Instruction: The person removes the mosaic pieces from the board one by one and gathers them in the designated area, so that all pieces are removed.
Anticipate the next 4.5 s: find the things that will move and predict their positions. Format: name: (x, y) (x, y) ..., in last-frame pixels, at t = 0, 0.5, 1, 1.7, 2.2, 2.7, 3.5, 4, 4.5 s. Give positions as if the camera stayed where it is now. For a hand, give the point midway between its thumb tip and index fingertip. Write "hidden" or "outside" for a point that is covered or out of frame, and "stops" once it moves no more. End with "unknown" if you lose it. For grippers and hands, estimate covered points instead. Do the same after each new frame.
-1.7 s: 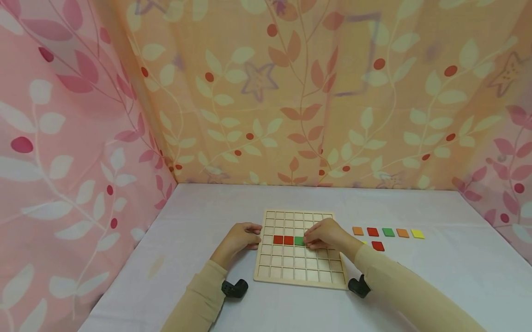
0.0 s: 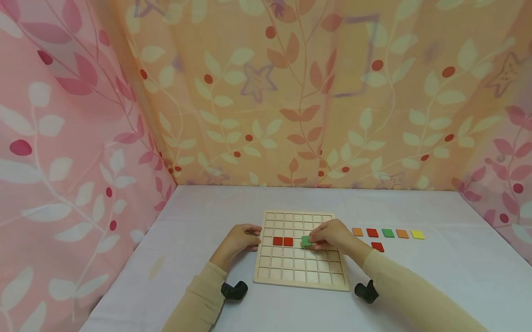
green square mosaic tile: (306, 242) (328, 238) (352, 239) (375, 240) (388, 243) (394, 245) stops
right hand: (308, 239) (330, 238) (355, 238) (380, 238) (392, 242) (398, 243) (398, 245) unknown

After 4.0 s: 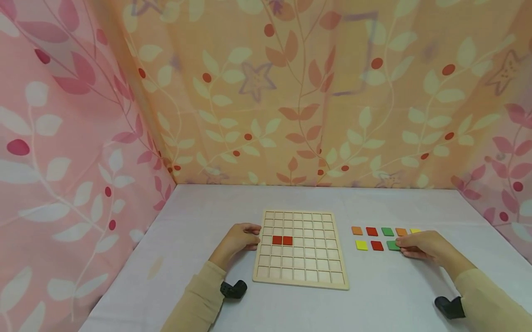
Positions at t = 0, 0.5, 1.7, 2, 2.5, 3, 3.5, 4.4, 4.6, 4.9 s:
red square mosaic tile: (288, 241) (288, 241) (288, 241) (288, 241) (288, 241) (287, 241) (287, 240) (306, 237) (316, 237) (329, 237)

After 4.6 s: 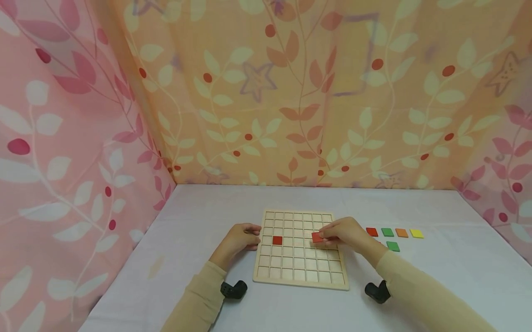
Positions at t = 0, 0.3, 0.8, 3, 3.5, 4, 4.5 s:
red square mosaic tile: (317, 237) (330, 238) (355, 236) hidden hidden (407, 246) (407, 246)
right hand: (318, 235) (332, 235) (359, 234) unknown

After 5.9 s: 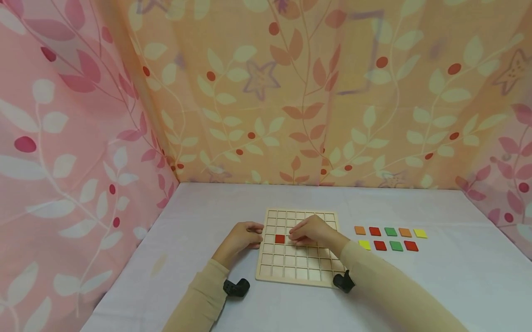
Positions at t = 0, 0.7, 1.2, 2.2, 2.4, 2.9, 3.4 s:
red square mosaic tile: (280, 239) (280, 239) (280, 239) (300, 231) (314, 230) (343, 233) (370, 235)
right hand: (288, 236) (283, 238) (282, 238) (302, 228) (315, 227) (346, 231) (373, 234)

